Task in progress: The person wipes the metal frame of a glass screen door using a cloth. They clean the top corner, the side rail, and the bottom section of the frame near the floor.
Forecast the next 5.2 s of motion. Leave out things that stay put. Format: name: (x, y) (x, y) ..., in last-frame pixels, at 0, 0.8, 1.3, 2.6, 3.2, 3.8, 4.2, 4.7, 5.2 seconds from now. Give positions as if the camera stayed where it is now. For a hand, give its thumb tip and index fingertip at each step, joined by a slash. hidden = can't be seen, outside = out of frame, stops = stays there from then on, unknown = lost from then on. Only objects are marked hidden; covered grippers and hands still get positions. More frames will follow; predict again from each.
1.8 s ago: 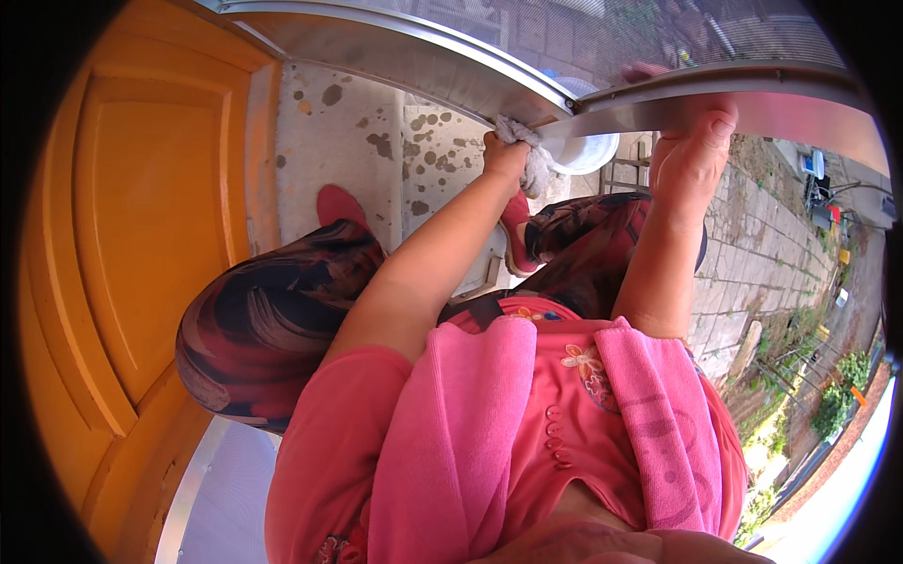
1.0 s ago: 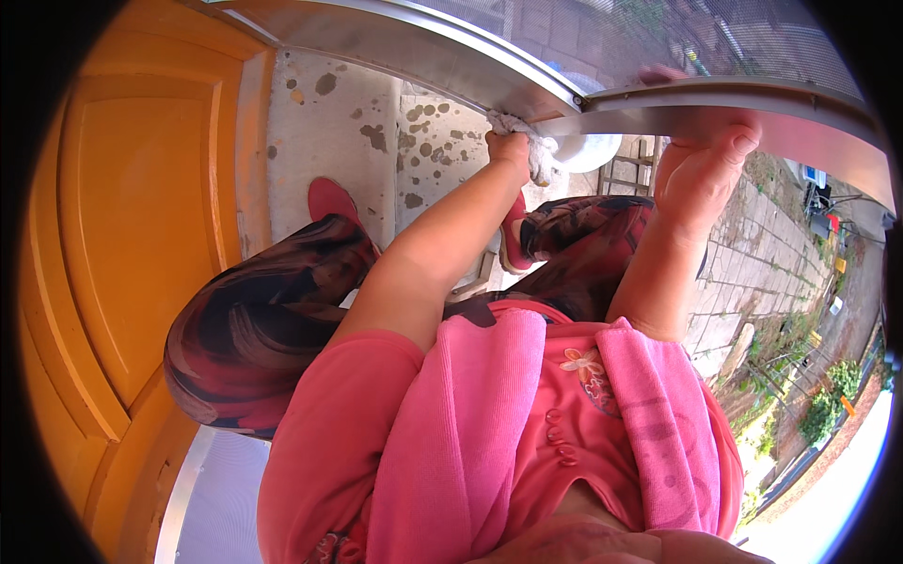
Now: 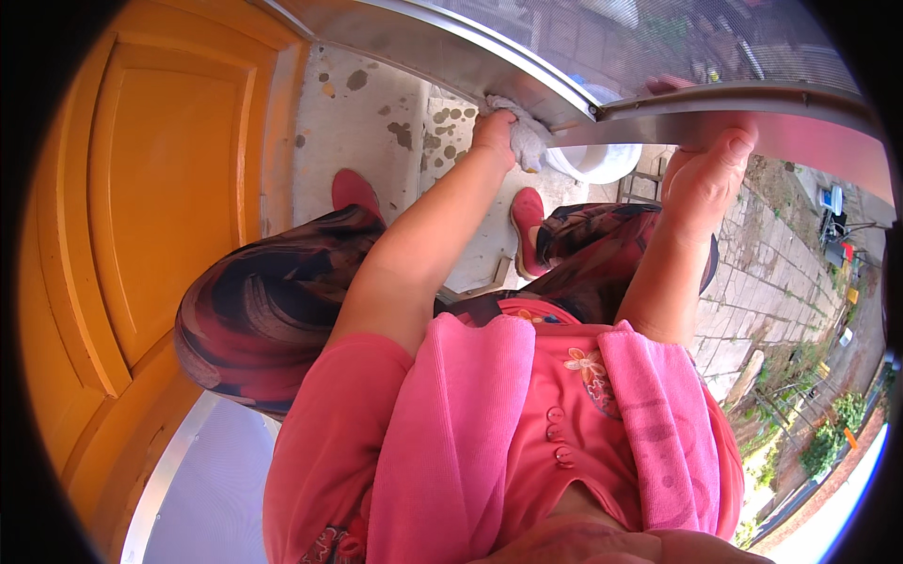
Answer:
grey cleaning cloth: (525, 134) (500, 120) (581, 133) (470, 81) (551, 107) (497, 53) (490, 44) (554, 76) (399, 34)
metal-framed screen door: (593, 62) (587, 51) (592, 39) (582, 18) (588, 17) (598, 21) (598, 19) (575, 1) (577, 15)
left hand: (512, 112)/(505, 102) (490, 107)/(472, 104) (574, 123)/(565, 96) (459, 65)/(442, 55) (529, 80)/(545, 70) (503, 50)/(466, 29) (495, 36)/(461, 19) (547, 79)/(512, 51) (396, 28)/(367, 24)
right hand: (748, 140)/(703, 79) (759, 147)/(725, 86) (756, 122)/(711, 69) (759, 123)/(721, 67) (744, 107)/(703, 62) (737, 104)/(692, 64) (739, 98)/(694, 59) (744, 104)/(703, 62) (750, 126)/(708, 72)

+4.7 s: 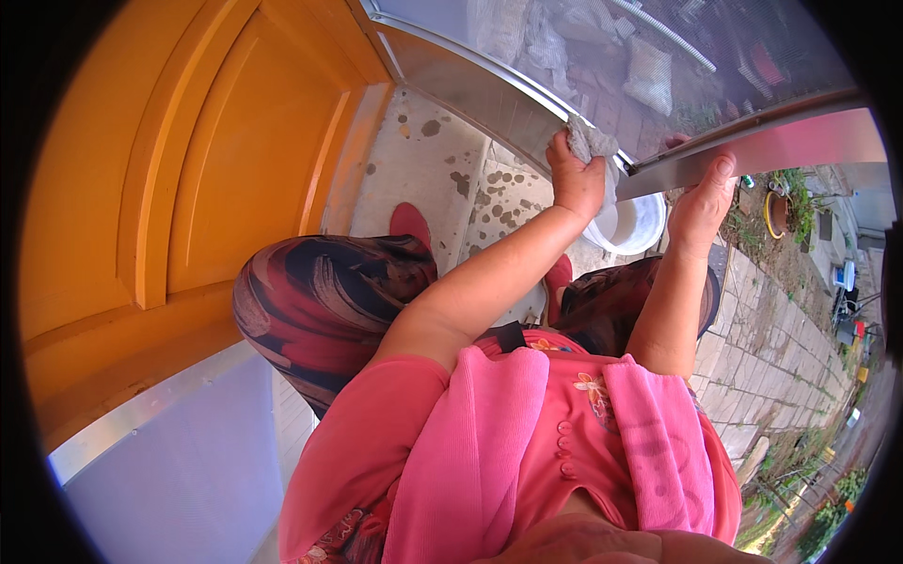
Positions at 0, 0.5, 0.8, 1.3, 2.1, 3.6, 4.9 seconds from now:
grey cleaning cloth: (595, 148) (478, 95) (554, 138) (517, 126) (500, 122) (419, 83) (412, 59)
metal-framed screen door: (615, 85) (616, 96) (614, 94) (611, 95) (617, 83) (611, 77) (610, 59)
left hand: (589, 150)/(565, 124) (477, 89)/(453, 80) (557, 148)/(519, 128) (512, 120)/(498, 104) (495, 112)/(484, 102) (408, 72)/(399, 74) (402, 51)/(400, 50)
right hand: (733, 159)/(706, 132) (737, 175)/(710, 140) (744, 169)/(718, 134) (746, 171)/(727, 133) (751, 175)/(731, 142) (762, 196)/(736, 155) (768, 197)/(731, 153)

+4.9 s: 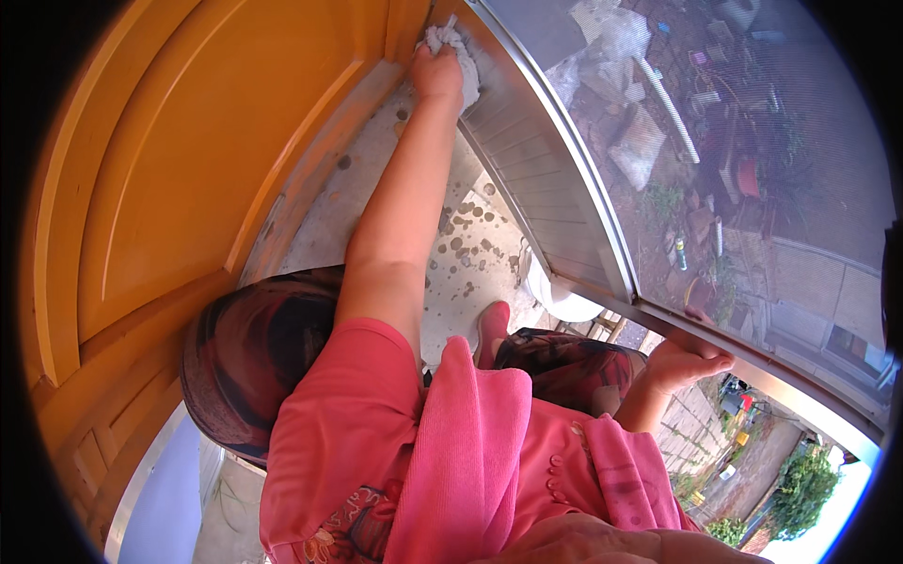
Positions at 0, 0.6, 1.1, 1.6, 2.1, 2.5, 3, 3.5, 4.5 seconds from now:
grey cleaning cloth: (454, 58) (445, 88) (464, 41) (453, 84) (451, 48) (461, 79) (443, 56) (452, 95) (506, 39)
left hand: (450, 44)/(445, 40) (438, 71)/(429, 71) (460, 26)/(449, 17) (447, 70)/(438, 60) (449, 40)/(433, 28) (460, 69)/(452, 59) (442, 50)/(415, 33) (441, 75)/(438, 68) (515, 53)/(500, 28)

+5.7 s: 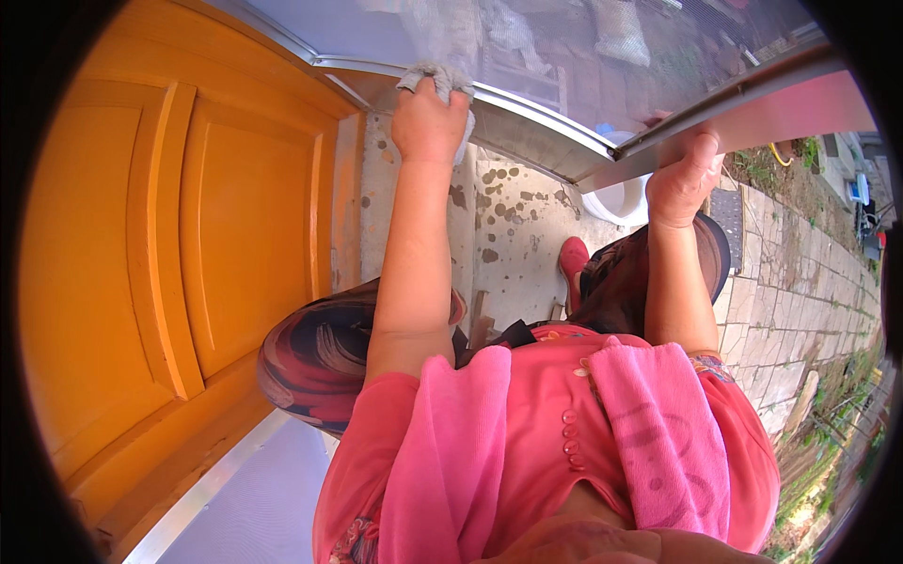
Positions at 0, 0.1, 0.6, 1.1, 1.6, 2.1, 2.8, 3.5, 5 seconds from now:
grey cleaning cloth: (443, 89) (487, 97) (595, 151) (590, 149) (496, 107) (546, 126) (384, 89) (482, 105) (549, 121)
left hand: (458, 92)/(429, 82) (501, 110)/(474, 95) (587, 178)/(592, 144) (582, 175)/(586, 140) (504, 132)/(496, 100) (542, 154)/(547, 120) (395, 89)/(372, 67) (491, 124)/(481, 90) (555, 143)/(546, 108)
right hand: (711, 136)/(690, 109) (709, 131)/(687, 106) (707, 126)/(681, 100) (696, 121)/(678, 99) (696, 120)/(679, 98) (706, 125)/(679, 100) (704, 133)/(680, 104) (703, 122)/(680, 99) (722, 124)/(695, 88)

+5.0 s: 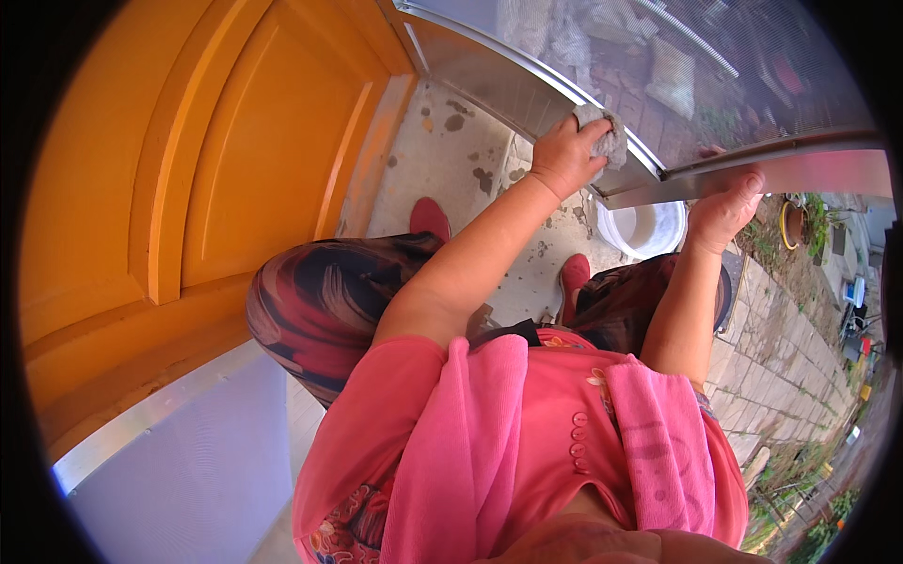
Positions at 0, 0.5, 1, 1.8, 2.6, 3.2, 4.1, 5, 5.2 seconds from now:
grey cleaning cloth: (602, 134) (538, 86) (551, 97) (624, 161) (617, 183) (537, 108) (444, 70) (471, 103) (511, 129)
left hand: (602, 156)/(604, 122) (550, 102)/(536, 70) (555, 107)/(548, 75) (618, 177)/(621, 142) (619, 170)/(602, 146) (523, 88)/(506, 80) (431, 65)/(416, 67) (455, 91)/(453, 86) (494, 112)/(491, 103)
right hand: (761, 180)/(743, 146) (762, 186)/(740, 149) (763, 181)/(743, 145) (759, 182)/(740, 148) (756, 181)/(738, 149) (760, 194)/(737, 157) (772, 210)/(754, 168) (776, 215)/(755, 167) (775, 220)/(756, 174)

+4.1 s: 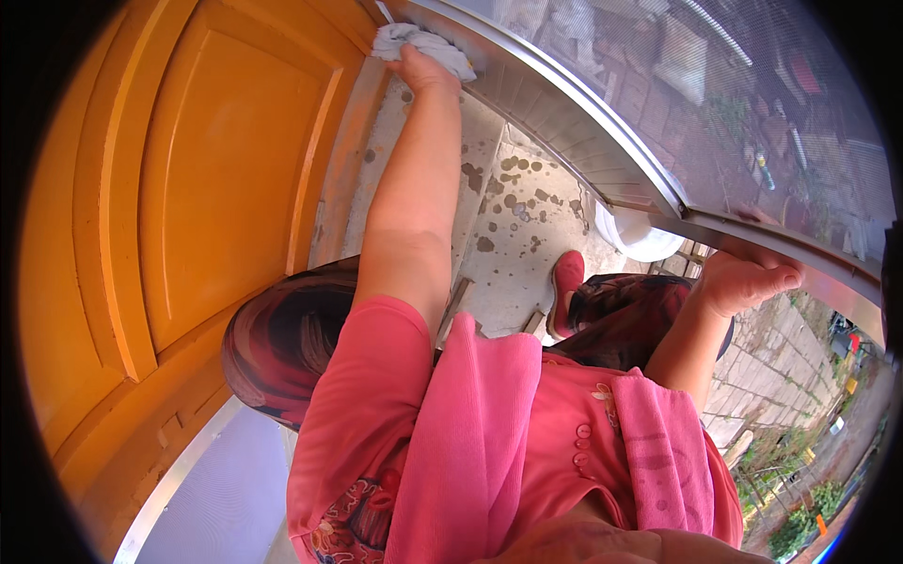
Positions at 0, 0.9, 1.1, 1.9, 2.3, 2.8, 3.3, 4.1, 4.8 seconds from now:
grey cleaning cloth: (426, 49) (458, 86) (504, 117) (511, 122) (550, 151) (570, 170) (520, 118) (615, 178) (442, 37)
metal-framed screen door: (663, 121) (660, 115) (659, 113) (666, 125) (676, 130) (682, 139) (697, 147) (696, 146) (680, 119)
left hand: (409, 46)/(393, 46) (439, 73)/(437, 66) (485, 98)/(481, 87) (496, 105)/(484, 93) (534, 134)/(521, 122) (555, 150)/(532, 138) (504, 97)/(495, 81) (604, 155)/(615, 139) (442, 32)/(421, 12)
right hand: (799, 287)/(788, 223) (801, 292)/(789, 224) (799, 294)/(788, 231) (801, 293)/(789, 227) (799, 284)/(791, 222) (799, 280)/(784, 215) (792, 269)/(772, 205) (793, 266)/(774, 201) (796, 276)/(779, 211)

